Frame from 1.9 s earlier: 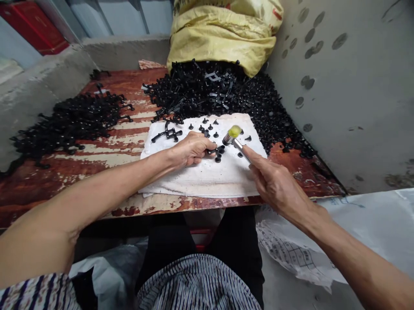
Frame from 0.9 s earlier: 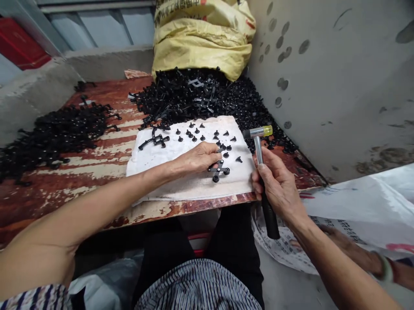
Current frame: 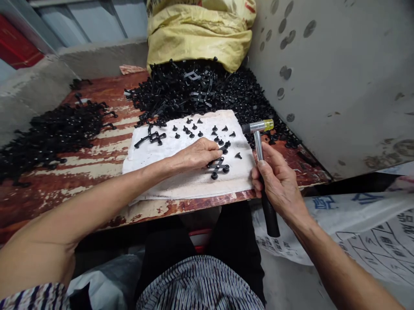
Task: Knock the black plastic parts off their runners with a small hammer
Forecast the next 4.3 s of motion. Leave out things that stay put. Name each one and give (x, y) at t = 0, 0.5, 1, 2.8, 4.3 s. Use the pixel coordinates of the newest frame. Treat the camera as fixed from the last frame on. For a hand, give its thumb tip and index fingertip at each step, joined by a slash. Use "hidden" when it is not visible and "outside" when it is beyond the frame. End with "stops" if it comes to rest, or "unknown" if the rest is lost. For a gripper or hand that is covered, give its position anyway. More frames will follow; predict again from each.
small hammer with yellow tip: (261, 158) (260, 158) (260, 158) hidden (254, 163)
black plastic branched runner piece: (217, 163) (217, 163) (217, 162) (213, 161) (199, 158)
left hand: (223, 155)/(212, 160) (223, 154)/(213, 159) (224, 153)/(213, 160) (219, 155)/(208, 154) (208, 151)/(197, 156)

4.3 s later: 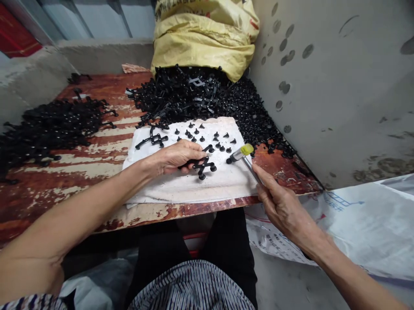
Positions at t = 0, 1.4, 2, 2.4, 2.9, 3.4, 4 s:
black plastic branched runner piece: (201, 163) (215, 166) (217, 168) (217, 168) (218, 169) stops
left hand: (210, 157)/(200, 161) (217, 165)/(212, 170) (219, 165)/(213, 173) (220, 165)/(213, 172) (220, 165)/(212, 173) (218, 165)/(210, 171) (217, 167)/(207, 172)
right hand: (257, 188)/(249, 164) (245, 166)/(241, 175) (244, 167)/(240, 175) (244, 168)/(239, 174) (245, 168)/(239, 174) (249, 175)/(241, 166) (256, 178)/(260, 153)

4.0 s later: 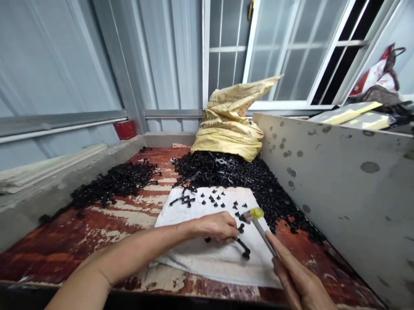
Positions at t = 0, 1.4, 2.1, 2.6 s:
right hand: (278, 257)/(272, 228) (273, 254)/(262, 236) (214, 164)/(212, 155) unknown

